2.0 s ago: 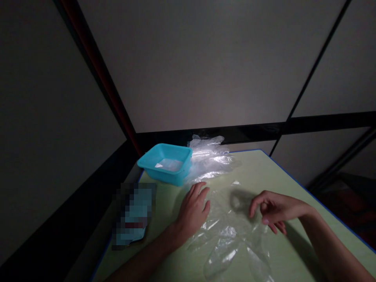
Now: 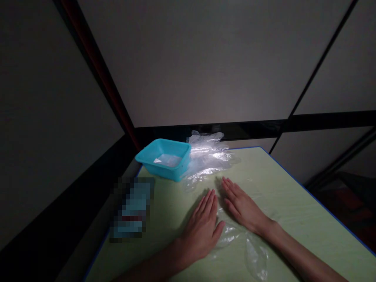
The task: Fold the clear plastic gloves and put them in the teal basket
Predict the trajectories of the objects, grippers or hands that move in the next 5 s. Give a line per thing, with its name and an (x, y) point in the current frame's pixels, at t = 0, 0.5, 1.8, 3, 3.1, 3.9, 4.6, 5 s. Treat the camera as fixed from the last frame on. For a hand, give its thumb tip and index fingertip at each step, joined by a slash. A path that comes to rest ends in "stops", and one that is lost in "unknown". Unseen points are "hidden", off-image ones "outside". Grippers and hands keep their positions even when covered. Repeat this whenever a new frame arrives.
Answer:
clear plastic glove: (229, 222) (231, 222) (231, 221) (228, 223) (231, 223) (228, 225) (229, 229) (239, 231)
left hand: (222, 223)/(219, 197) (225, 235)/(218, 202) outside outside/(252, 247) (235, 250)/(229, 214) (226, 243)/(229, 213) (227, 211)/(245, 221) (210, 203)/(244, 224)
right hand: (226, 201)/(220, 182) (225, 213)/(217, 193) (234, 229)/(226, 205) (257, 209)/(251, 187) (249, 214)/(242, 191) (264, 246)/(269, 258) (260, 218)/(254, 223) (244, 175)/(245, 176)

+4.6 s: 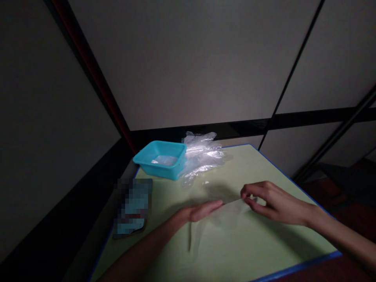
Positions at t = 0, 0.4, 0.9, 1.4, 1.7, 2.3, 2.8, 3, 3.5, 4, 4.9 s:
clear plastic glove: (223, 215) (232, 214) (219, 210) (222, 211) (221, 210) (214, 209) (217, 214) (218, 214) (214, 213) (215, 212) (219, 211)
left hand: (221, 200)/(238, 208) (206, 194)/(236, 209) (178, 182)/(193, 211) (211, 214)/(214, 199) (213, 206)/(219, 191) (197, 182)/(203, 176) (205, 205)/(211, 204) (205, 207)/(210, 205) (201, 182)/(205, 177) (209, 180)/(209, 180) (212, 191)/(212, 193)
right hand: (248, 201)/(244, 206) (234, 167)/(235, 168) (229, 181)/(228, 176) (227, 191)/(226, 195) (224, 205)/(223, 210) (225, 225)/(213, 225) (229, 191)/(222, 189) (223, 193)/(214, 180) (221, 193)/(210, 187) (222, 195)/(212, 189) (236, 185)/(227, 178)

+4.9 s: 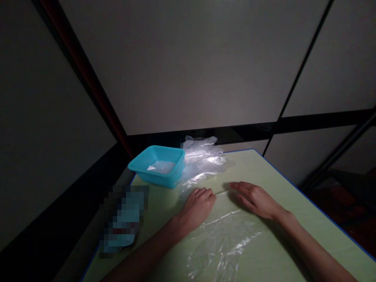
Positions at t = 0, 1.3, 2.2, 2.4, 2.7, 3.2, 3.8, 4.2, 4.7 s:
clear plastic glove: (219, 226) (226, 226) (223, 212) (224, 212) (224, 212) (224, 213) (223, 212) (220, 211) (220, 210)
right hand: (238, 197)/(228, 188) (237, 214)/(230, 188) (241, 201)/(235, 181) (237, 199)/(233, 180) (237, 196)/(234, 180) (239, 191)/(235, 176) (240, 190)/(236, 179) (240, 191)/(236, 181) (239, 232)/(226, 207)

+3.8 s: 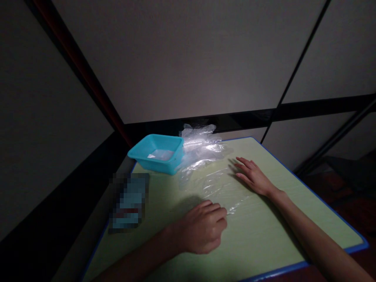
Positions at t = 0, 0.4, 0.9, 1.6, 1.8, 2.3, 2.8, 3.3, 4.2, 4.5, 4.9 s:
clear plastic glove: (220, 194) (217, 194) (217, 192) (216, 191) (216, 191) (219, 193) (221, 201) (223, 215) (224, 226) (225, 222) (227, 215)
left hand: (221, 233)/(218, 232) (199, 200)/(201, 203) (214, 226)/(222, 208) (225, 242)/(227, 211) (225, 243)/(227, 213) (221, 242)/(227, 209) (211, 218)/(212, 193) (209, 201)/(208, 180) (231, 239)/(236, 208) (243, 274)/(251, 234) (242, 273)/(253, 238)
right hand: (237, 175)/(233, 165) (237, 176)/(233, 167) (235, 210)/(223, 190) (238, 239)/(225, 208) (240, 238)/(227, 209) (253, 220)/(242, 197) (255, 239)/(240, 212) outside/(232, 242) (239, 234)/(220, 215) (230, 197)/(220, 188) (221, 185)/(210, 175)

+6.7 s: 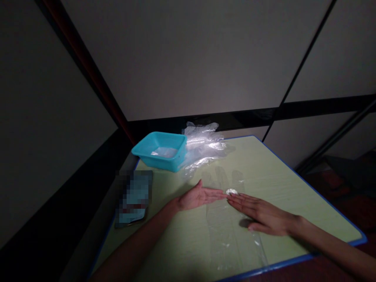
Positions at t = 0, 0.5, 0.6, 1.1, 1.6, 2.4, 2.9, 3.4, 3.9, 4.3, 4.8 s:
clear plastic glove: (231, 219) (231, 217) (231, 218) (233, 221) (230, 211) (231, 204) (231, 197) (229, 188) stops
left hand: (202, 178)/(225, 195) (199, 174)/(221, 189) (199, 174)/(221, 189) (201, 178)/(223, 195) (204, 186)/(226, 200) (224, 225)/(239, 220) (225, 207)/(235, 208) (219, 177)/(227, 185) (214, 179)/(213, 175) (212, 200)/(207, 178) (212, 204)/(206, 179)
right hand: (248, 232)/(229, 203) (274, 266)/(252, 238) outside/(254, 245) (277, 279)/(255, 263) (264, 231)/(251, 231) (259, 238)/(242, 214) (248, 210)/(242, 214) (241, 181)/(235, 190) (246, 189)/(243, 177) (249, 197)/(248, 182) (250, 199)/(247, 183)

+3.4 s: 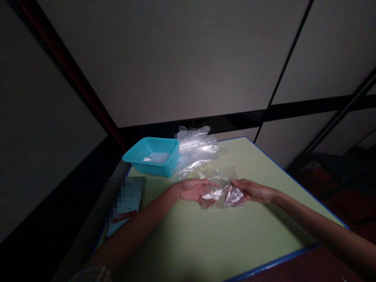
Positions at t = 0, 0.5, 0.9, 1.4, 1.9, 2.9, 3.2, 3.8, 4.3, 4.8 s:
left hand: (211, 180)/(220, 187) (207, 182)/(206, 178) (206, 203)/(200, 182) (205, 208)/(199, 182) (206, 209)/(207, 188) (221, 219)/(219, 192) (226, 203)/(218, 182) (215, 215)/(208, 184) (213, 236)/(217, 202) (214, 219)/(216, 205)
right hand: (232, 183)/(228, 192) (238, 191)/(235, 178) (241, 198)/(240, 184) (242, 201)/(239, 185) (242, 201)/(236, 188) (245, 218)/(237, 190) (225, 198)/(223, 180) (229, 206)/(226, 181) (237, 234)/(224, 204) (244, 208)/(237, 212)

